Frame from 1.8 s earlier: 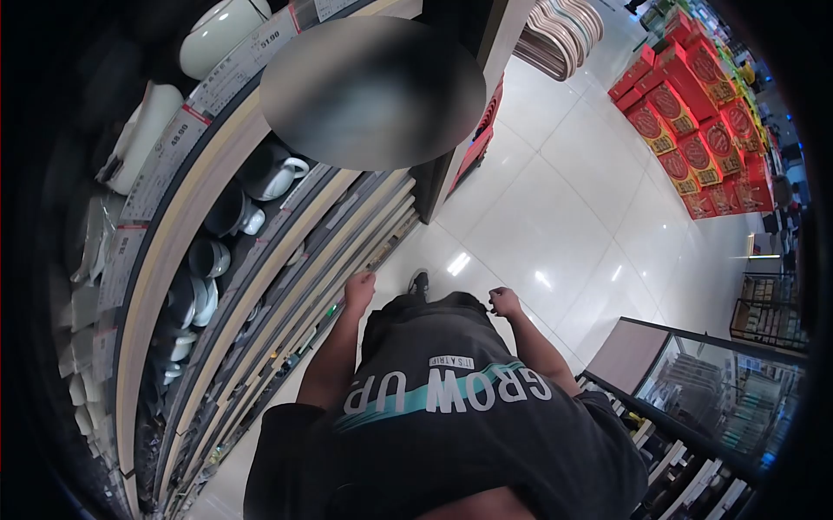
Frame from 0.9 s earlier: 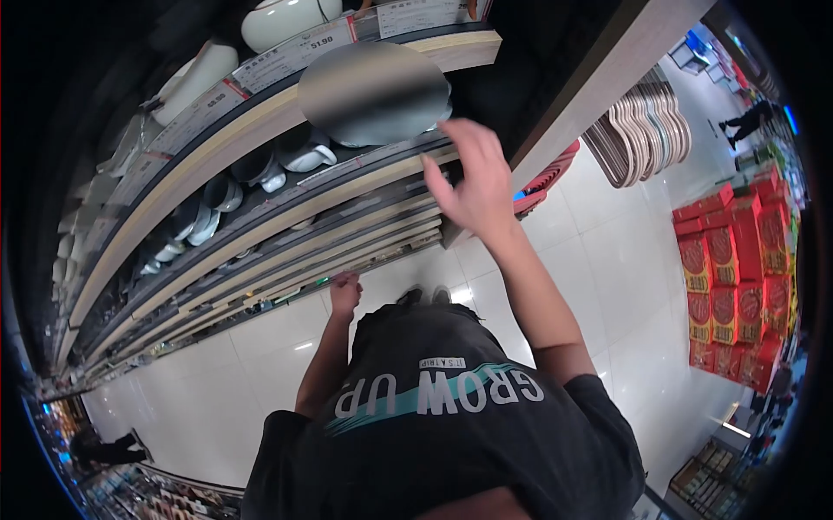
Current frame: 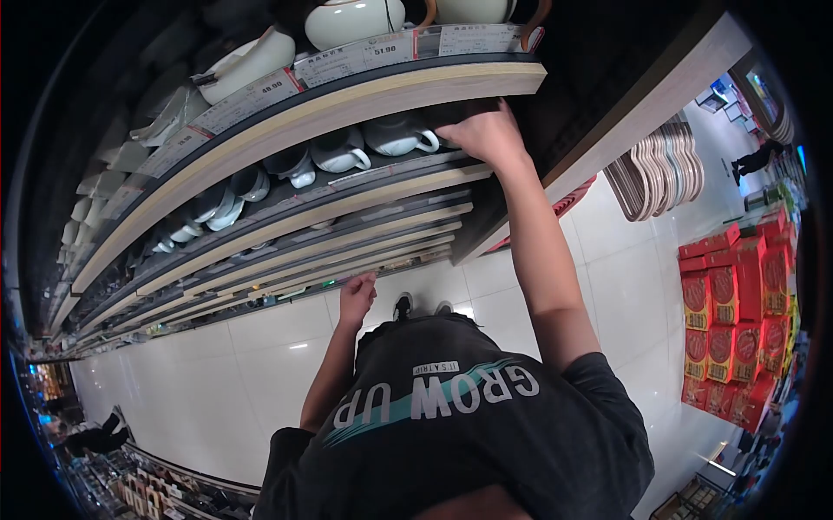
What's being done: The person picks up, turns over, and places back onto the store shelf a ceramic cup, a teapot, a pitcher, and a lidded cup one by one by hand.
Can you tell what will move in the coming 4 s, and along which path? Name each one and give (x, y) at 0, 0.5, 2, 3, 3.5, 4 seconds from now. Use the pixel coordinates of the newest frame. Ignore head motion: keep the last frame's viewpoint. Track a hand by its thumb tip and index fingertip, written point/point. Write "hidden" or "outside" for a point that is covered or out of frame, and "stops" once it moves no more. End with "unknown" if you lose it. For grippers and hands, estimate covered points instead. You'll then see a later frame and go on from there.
pale blue ceramic cup with leaf pattern: hidden (463, 136) (469, 220) (443, 247) (455, 254) (444, 249)
pale blue ceramic lid with knob: hidden (467, 122) (510, 210) (560, 219) (538, 244) (457, 248)
left hand: (371, 275)/(376, 275) (419, 242)/(428, 224) (420, 228)/(473, 197) (390, 261)/(448, 213) (410, 276)/(468, 214) (415, 265)/(468, 212)
right hand: (439, 128)/(461, 128) (460, 143)/(480, 109) (483, 270)/(504, 185) (598, 263)/(577, 192) (515, 334)/(569, 209) (426, 319)/(431, 248)

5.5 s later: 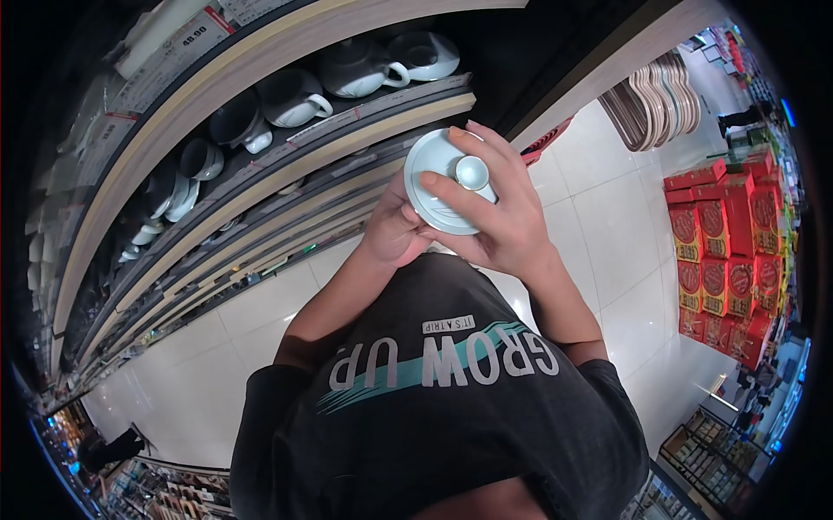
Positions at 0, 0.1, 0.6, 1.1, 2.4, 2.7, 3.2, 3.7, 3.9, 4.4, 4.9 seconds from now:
pale blue ceramic cup with leaf pattern: (445, 187) (444, 189) (452, 179) (469, 170) (449, 199) (440, 189) (424, 167) (441, 207) (450, 197) (440, 189) (448, 98)
pale blue ceramic lid with knob: (456, 178) (456, 180) (481, 162) hidden (450, 164) (438, 144) (427, 96) (440, 131) (450, 141) (448, 156) (462, 87)
left hand: (406, 208)/(447, 154) (403, 209)/(447, 155) (432, 227)/(436, 137) (461, 207)/(458, 124) (433, 219)/(464, 139) (442, 212)/(439, 133) (430, 209)/(397, 112) (446, 202)/(449, 165) (452, 200)/(449, 135) (465, 199)/(457, 135) (432, 187)/(421, 141)
right hand: (432, 224)/(428, 182) (430, 224)/(427, 184) (458, 205)/(467, 149) (521, 151)/(460, 142) (442, 216)/(435, 158) (428, 224)/(434, 128) (453, 222)/(443, 115) (459, 268)/(463, 144) (449, 269)/(463, 115) (443, 210)/(421, 109) (445, 113)/(448, 42)

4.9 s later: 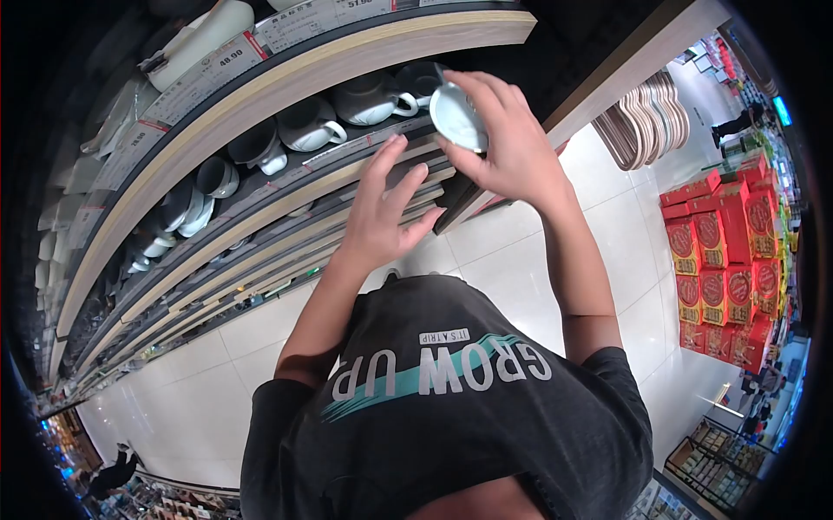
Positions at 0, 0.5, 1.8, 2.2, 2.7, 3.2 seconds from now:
pale blue ceramic cup with leaf pattern: (456, 127) hidden hidden (433, 92) stops
pale blue ceramic lid with knob: (463, 114) hidden hidden hidden hidden (458, 83)
left hand: (439, 210)/(431, 167) (452, 240)/(450, 196) (441, 242)/(443, 199) (412, 240)/(412, 209) (340, 292)/(336, 293) (321, 309)/(318, 310)
right hand: (452, 142)/(455, 76) (421, 87)/(454, 95) (427, 97)/(444, 71) (480, 151)/(487, 128) (462, 258)/(466, 248) (459, 299)/(463, 300)

